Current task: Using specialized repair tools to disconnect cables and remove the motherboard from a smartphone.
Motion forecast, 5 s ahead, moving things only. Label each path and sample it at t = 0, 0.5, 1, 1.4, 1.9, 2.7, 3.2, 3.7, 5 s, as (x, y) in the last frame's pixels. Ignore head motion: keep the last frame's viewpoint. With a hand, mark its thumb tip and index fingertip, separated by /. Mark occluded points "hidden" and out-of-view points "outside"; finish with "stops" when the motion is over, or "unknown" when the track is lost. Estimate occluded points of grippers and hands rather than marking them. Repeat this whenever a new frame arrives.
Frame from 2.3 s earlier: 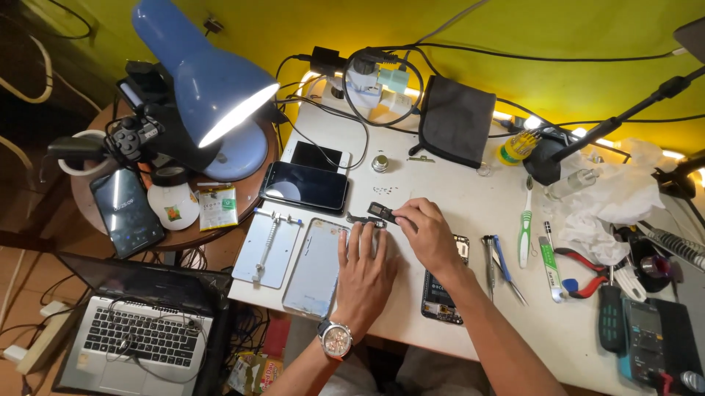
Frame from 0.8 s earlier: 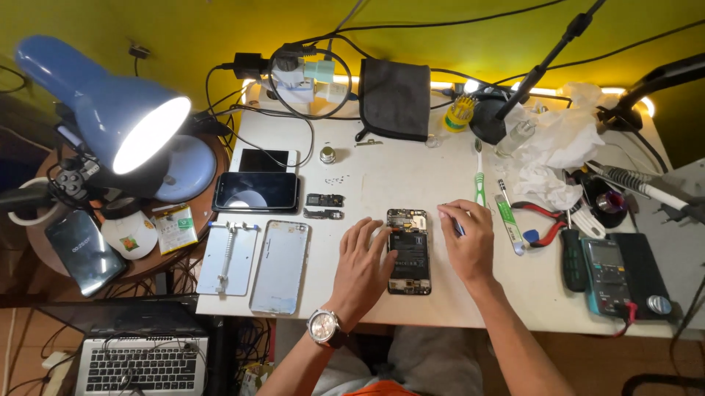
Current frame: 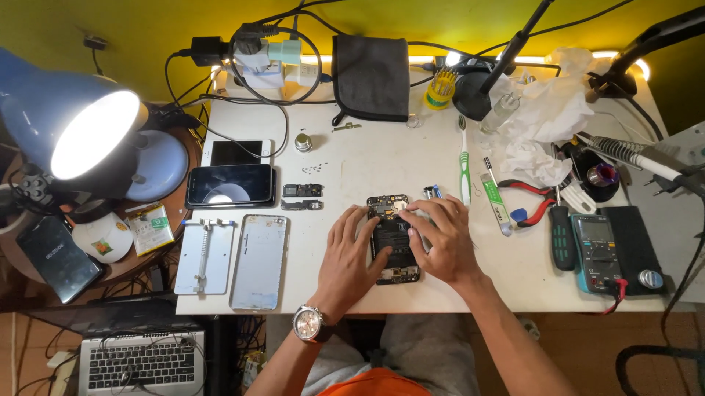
blue plastic pry tool: (436, 192) (436, 192) (436, 192) (436, 192) (436, 192) (436, 192) hidden hidden (463, 217)
left hand: (389, 249)/(377, 219) (387, 250)/(380, 218) (388, 250)/(380, 223) (387, 251)/(377, 219) (388, 250)/(378, 225) (389, 251)/(381, 226) (387, 251)/(380, 225) (388, 252)/(378, 225) (406, 252)/(378, 216)
right hand: (412, 227)/(401, 215) (408, 232)/(399, 222) (407, 233)/(398, 225) (414, 227)/(406, 213) (413, 232)/(398, 225) (416, 230)/(400, 227) (402, 204)/(399, 192) (403, 208)/(405, 194) (470, 229)/(472, 216)

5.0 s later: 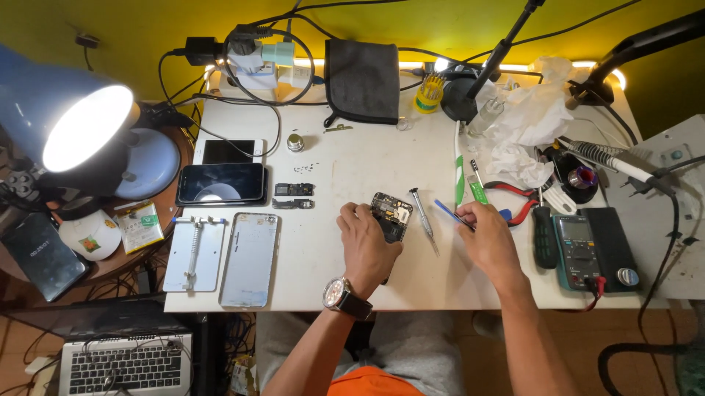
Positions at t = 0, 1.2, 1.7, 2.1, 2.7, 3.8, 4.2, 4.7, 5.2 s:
opened smartphone with exposed motherboard: (387, 225) (382, 254) (376, 256) (374, 253) (373, 254) (361, 254) stops
metal tweezers: (467, 224) (463, 201) (452, 228) (448, 225) (443, 228) (395, 185) stops
left hand: (396, 248)/(369, 213) (355, 229)/(381, 221) (345, 235)/(371, 233) (347, 234)/(368, 231) (346, 234)/(367, 231) (347, 221)/(361, 218) stops
right hand: (458, 227)/(460, 214) (436, 220)/(454, 183) (416, 234)/(430, 226) (415, 230)/(427, 223) (407, 234)/(420, 226) (387, 203)/(385, 191) stops

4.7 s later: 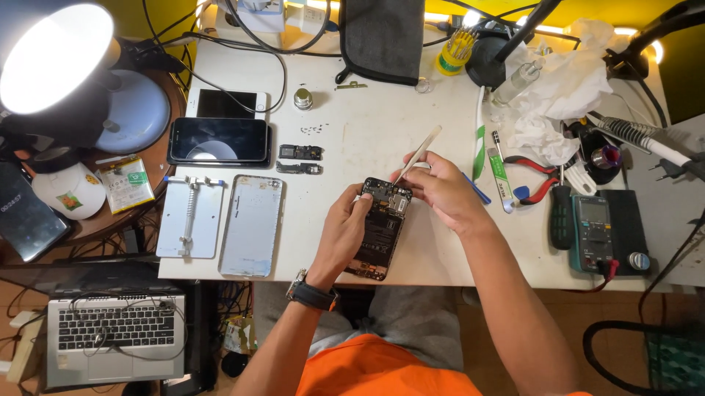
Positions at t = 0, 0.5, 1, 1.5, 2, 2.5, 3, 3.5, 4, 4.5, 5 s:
opened smartphone with exposed motherboard: (378, 229) (378, 230) (378, 229) (380, 230) (378, 231) (368, 215) (368, 220) (367, 223) (368, 223) stops
blue plastic pry tool: (477, 190) (477, 190) (477, 190) (477, 190) (477, 190) (477, 190) (477, 190) (456, 181) (443, 178) (401, 195) (409, 194)
metal tweezers: (418, 155) (422, 150) (422, 150) (428, 151) (426, 150) (408, 175) (397, 179) stops
left hand: (365, 196)/(377, 191) (364, 193)/(378, 189) (364, 193)/(376, 189) (366, 194)/(379, 189) (366, 193)/(381, 190) (348, 190)/(359, 179) (354, 197)/(362, 182) (351, 205)/(359, 177) (354, 206)/(361, 179) (356, 204)/(350, 164) (360, 210)/(352, 165)
right hand: (405, 176)/(402, 161) (407, 173)/(407, 158) (408, 173)/(407, 157) (411, 175)/(413, 159) (412, 173)/(413, 157) (427, 200)/(425, 193) (443, 195)/(449, 186) (465, 190)/(465, 173) (453, 188)/(455, 177) (426, 197)/(414, 185) (415, 203)/(405, 199)

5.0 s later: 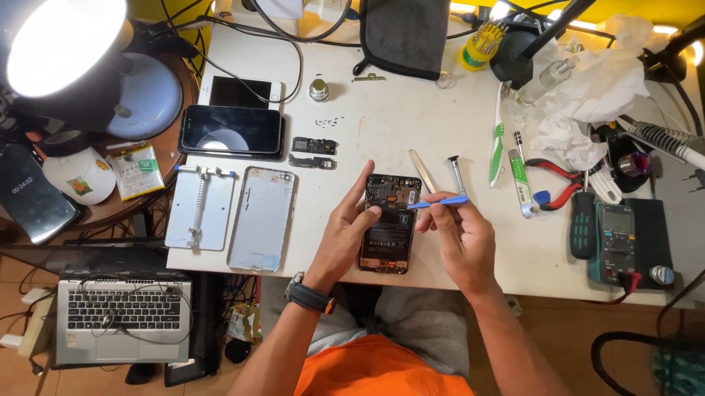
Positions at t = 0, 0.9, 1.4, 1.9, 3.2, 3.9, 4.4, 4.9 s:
blue plastic pry tool: (438, 202) (387, 207) (381, 236) (389, 251) (411, 256) (402, 256) (423, 235) (400, 254)
left hand: (376, 210)/(369, 163) (375, 213)/(367, 168) (374, 208)/(365, 165) (374, 206)/(363, 168) (375, 196)/(383, 165) (365, 200)/(379, 166) stops
right hand: (435, 206)/(423, 201) (416, 197)/(409, 195) (400, 221)/(400, 209) (402, 225)/(399, 216) (402, 233)/(400, 222) (400, 236)/(397, 224) (412, 212)/(412, 198) (402, 228)/(398, 218)

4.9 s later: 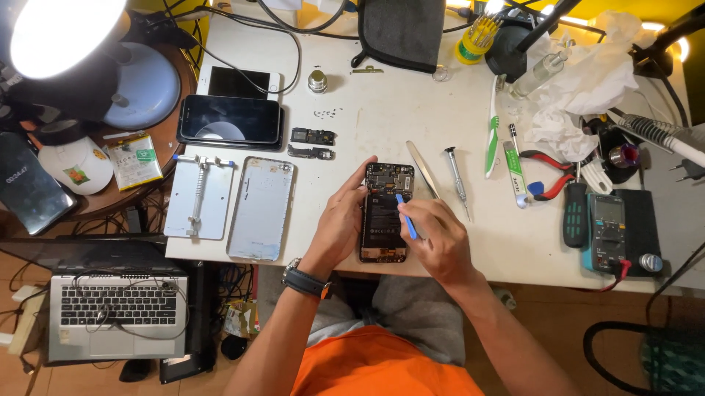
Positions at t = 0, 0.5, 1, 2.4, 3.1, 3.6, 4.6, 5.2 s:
opened smartphone with exposed motherboard: (386, 212) (387, 212) (388, 213) (390, 209) (393, 206) (399, 198) (398, 201) (394, 203)
blue plastic pry tool: (407, 217) (402, 222) (414, 206) (434, 180) (447, 183) (458, 188) (456, 158) (458, 162)
left hand: (363, 188)/(373, 154) (364, 187)/(375, 153) (364, 186)/(378, 154) (381, 204)/(376, 152) (383, 199)/(382, 148) (387, 195)/(388, 141) (388, 203)/(391, 139) (383, 203)/(387, 137)
right hand: (400, 215)/(397, 205) (398, 222)/(398, 212) (403, 217)/(410, 191) (425, 182)/(434, 174) (438, 182)/(443, 176) (451, 186)/(456, 181) (442, 157)/(451, 155) (449, 158)/(451, 158)

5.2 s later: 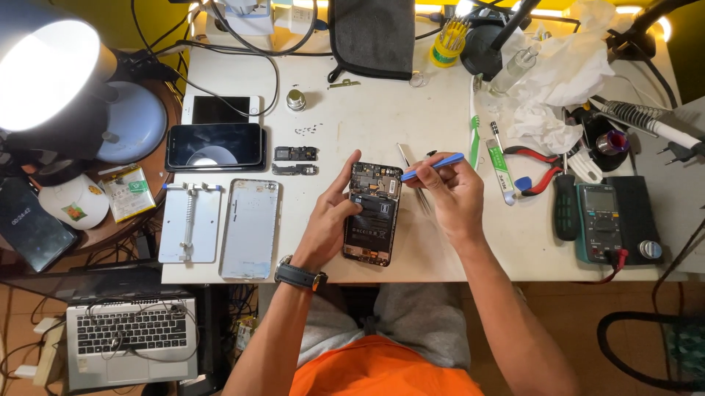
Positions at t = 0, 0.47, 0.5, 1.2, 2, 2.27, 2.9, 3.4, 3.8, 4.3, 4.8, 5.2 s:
blue plastic pry tool: (432, 167) (431, 166) (430, 167) (393, 150) (386, 142) (386, 144) (389, 145) (388, 150) (391, 146) (391, 175) (402, 167) (412, 165)
left hand: (361, 215)/(359, 150) (361, 214)/(357, 151) (361, 214)/(357, 151) (365, 212)/(375, 168) (363, 213)/(376, 169) (362, 213)/(376, 171) (362, 212)/(375, 169) (363, 213)/(376, 173) (361, 213)/(375, 177) (359, 206)/(369, 175) (360, 207)/(370, 174) (362, 203)/(359, 168)
right hand: (422, 165)/(425, 164) (418, 165)/(423, 164) (418, 165)/(422, 164) (379, 153)/(380, 150) (371, 151)/(375, 149) (373, 151)/(375, 150) (375, 152)/(377, 152) (372, 159)/(377, 154) (376, 153)/(379, 151) (383, 191)/(384, 167) (385, 187)/(389, 170) (392, 181)/(393, 172)

